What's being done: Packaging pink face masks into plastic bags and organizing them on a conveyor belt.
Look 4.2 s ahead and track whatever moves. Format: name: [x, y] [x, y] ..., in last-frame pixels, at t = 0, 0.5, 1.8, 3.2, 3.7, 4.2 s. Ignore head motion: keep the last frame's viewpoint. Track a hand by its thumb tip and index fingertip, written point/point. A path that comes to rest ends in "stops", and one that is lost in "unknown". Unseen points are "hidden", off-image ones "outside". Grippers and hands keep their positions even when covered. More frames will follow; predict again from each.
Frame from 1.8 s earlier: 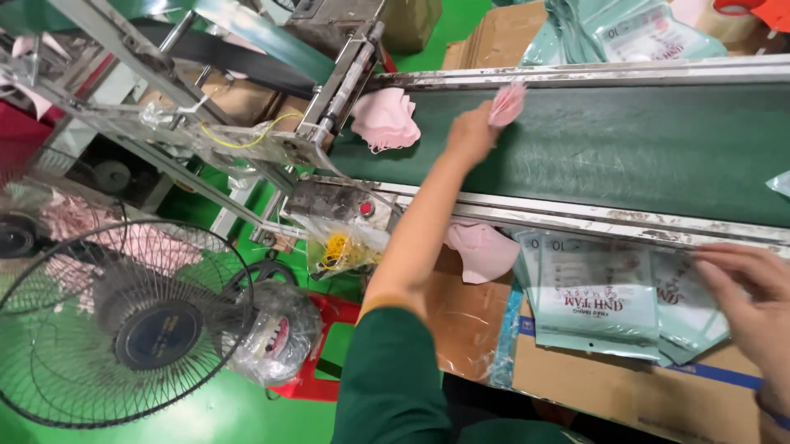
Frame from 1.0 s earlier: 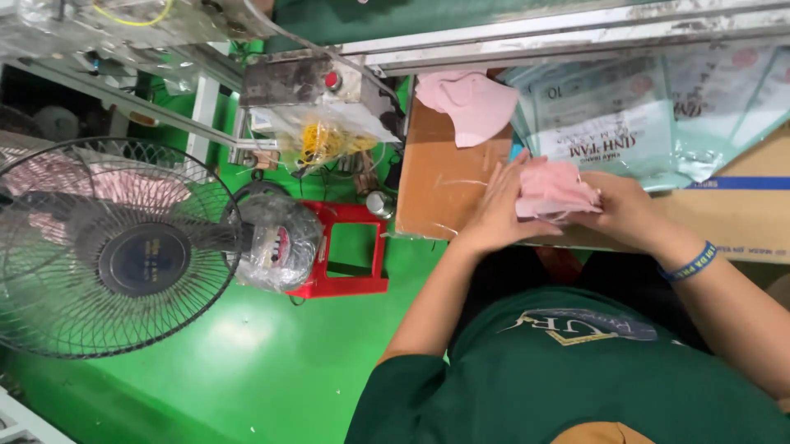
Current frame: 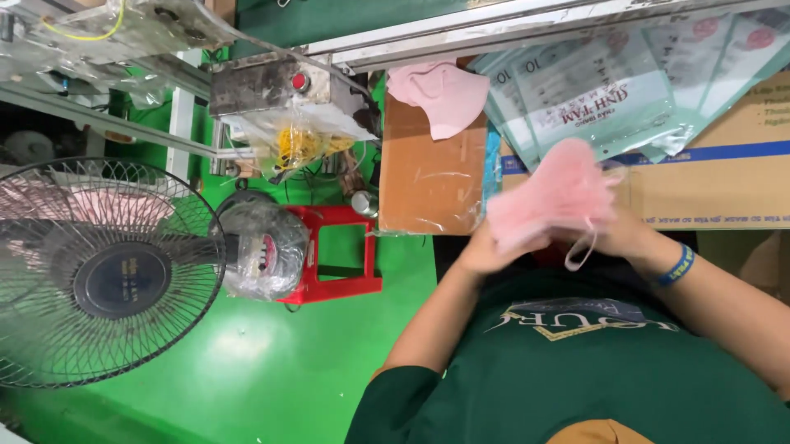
stack of pink face masks: [555, 200] [583, 245] [539, 161] [614, 248] hidden hidden
teal printed plastic bag: [592, 101] [575, 110] [613, 119] [608, 237] hidden hidden
left hand: [537, 245]/[533, 188] [555, 249]/[566, 190] [532, 176]/[534, 157] [569, 234]/[564, 210] [523, 151]/[510, 131] outside
right hand: [559, 216]/[546, 195] [594, 179]/[588, 160] [546, 193]/[543, 147] [655, 203]/[633, 191] unknown

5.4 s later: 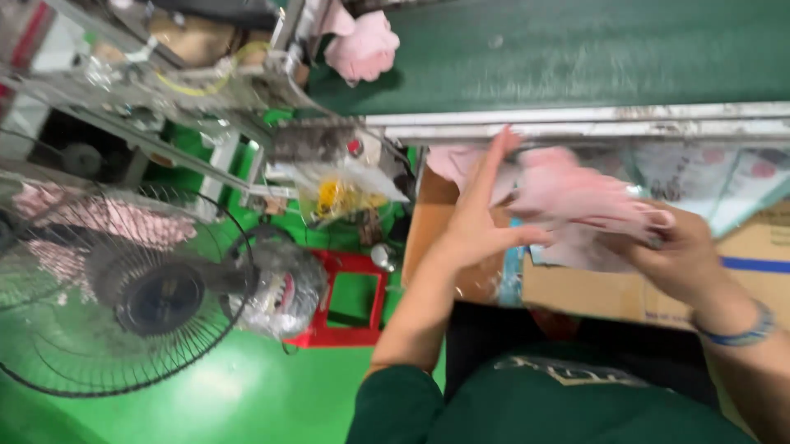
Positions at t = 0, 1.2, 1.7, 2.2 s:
stack of pink face masks: [580, 207] [609, 295] [510, 262] [590, 322]
teal printed plastic bag: [575, 209] [575, 209] [574, 195] [596, 204]
left hand: [549, 232]/[513, 143] [553, 330]/[565, 272] [498, 266]/[502, 243] [577, 319]/[595, 292]
right hand: [604, 240]/[607, 218] [576, 300]/[568, 264] [599, 247]/[594, 233] [610, 231]/[615, 233]

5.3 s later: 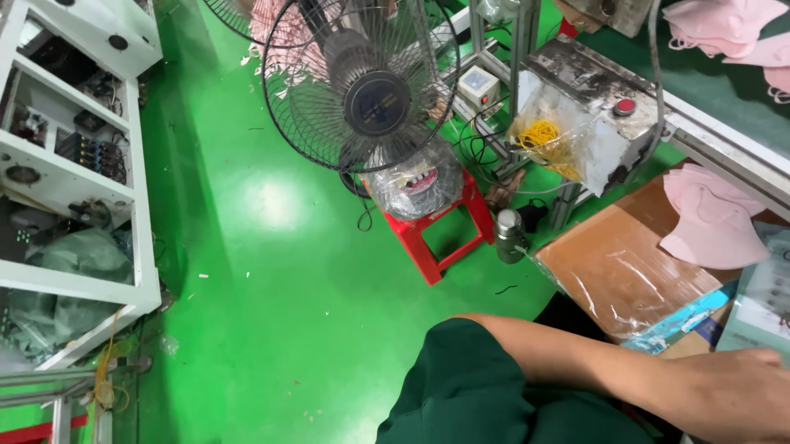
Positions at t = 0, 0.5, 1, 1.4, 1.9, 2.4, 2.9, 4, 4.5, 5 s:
stack of pink face masks: [768, 59] [768, 59] outside outside [716, 356] [697, 374] [693, 390] [722, 292] [627, 397] [633, 428]
teal printed plastic bag: [763, 296] [763, 296] [763, 296] [763, 296] [763, 296] [763, 296] [763, 296] [763, 296] [763, 296] outside
left hand: outside/[789, 440] outside [757, 78]/outside outside [691, 387]/[775, 327] [670, 383]/[718, 337] [678, 411]/[738, 353] unknown

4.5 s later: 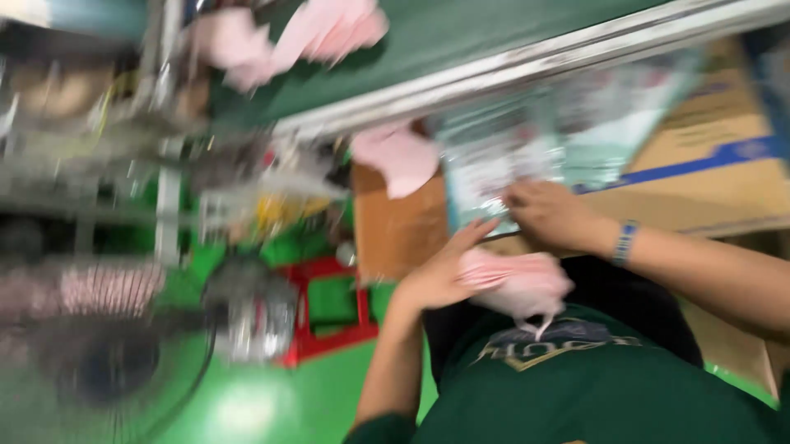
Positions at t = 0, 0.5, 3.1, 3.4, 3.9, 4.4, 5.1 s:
stack of pink face masks: [518, 284] [538, 289] hidden [587, 205] [606, 185] hidden hidden
stack of pink face masks: [331, 27] [331, 27] [331, 27] [331, 27] [331, 27] [347, 25] [503, 168]
teal printed plastic bag: [500, 160] [505, 163] hidden [586, 200] [603, 165] outside hidden
left hand: [491, 289]/[493, 225] [514, 302]/[535, 272] [568, 165]/[551, 122] [542, 194]/[536, 183] [523, 158]/[506, 151] [373, 53]/[352, 2] [486, 200]/[426, 127]
right hand: [522, 223]/[513, 209] [540, 216]/[531, 204] unknown

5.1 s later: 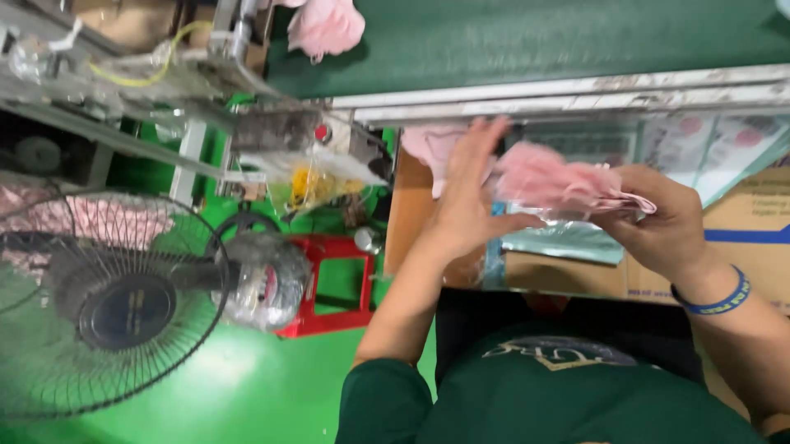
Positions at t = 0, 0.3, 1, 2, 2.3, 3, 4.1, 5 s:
stack of pink face masks: [562, 187] [541, 247] [550, 277] [554, 289] [565, 289] [562, 189] [608, 295] outside
stack of pink face masks: [326, 27] [326, 27] [326, 27] [326, 27] [326, 27] [326, 27] [326, 27] outside
teal printed plastic bag: [570, 216] [570, 216] [570, 216] [562, 171] [573, 184] [594, 179] [603, 286] outside
left hand: [537, 217]/[494, 126] [534, 264]/[523, 207] [536, 256]/[529, 226] [526, 290]/[542, 238] [534, 287]/[550, 251] [540, 223]/[545, 205] [556, 269]/[549, 257] [404, 28]/outside
right hand: [588, 221]/[599, 180] [550, 266]/[553, 215] [565, 277]/[555, 232] [571, 228]/[571, 221] [565, 199]/[551, 197] [548, 246]/[538, 215] [633, 249]/[624, 238] [696, 156]/[699, 143]

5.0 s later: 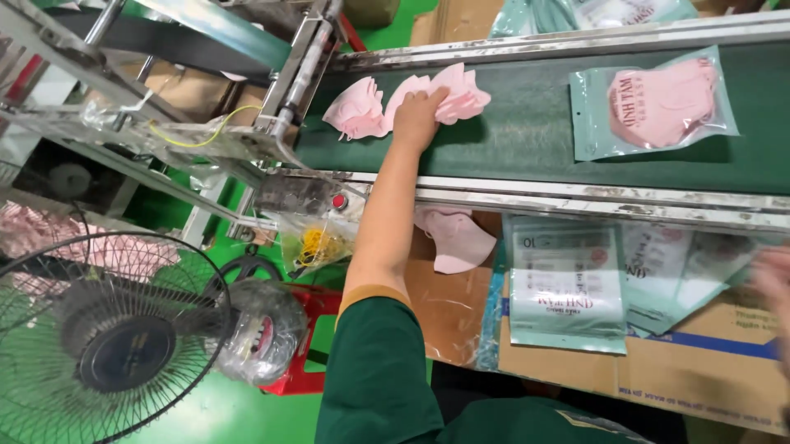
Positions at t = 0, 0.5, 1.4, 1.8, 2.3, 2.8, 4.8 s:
stack of pink face masks: [439, 99] [585, 246] [538, 337] [562, 333] [572, 390] [543, 353] hidden
teal printed plastic bag: [567, 284] [567, 284] [567, 284] [567, 284] [576, 274] [601, 320] [589, 351]
left hand: [437, 123]/[451, 91] [575, 298]/[569, 240] [539, 361]/[526, 298] [529, 395]/[519, 300] [539, 390]/[558, 339] [524, 360]/[538, 339] [610, 351]/[629, 344]
right hand: [704, 274]/[707, 262] [569, 308]/[603, 250] [541, 366]/[539, 311] [556, 382]/[545, 338] [588, 333]/[582, 313] [580, 310]/[566, 304] unknown

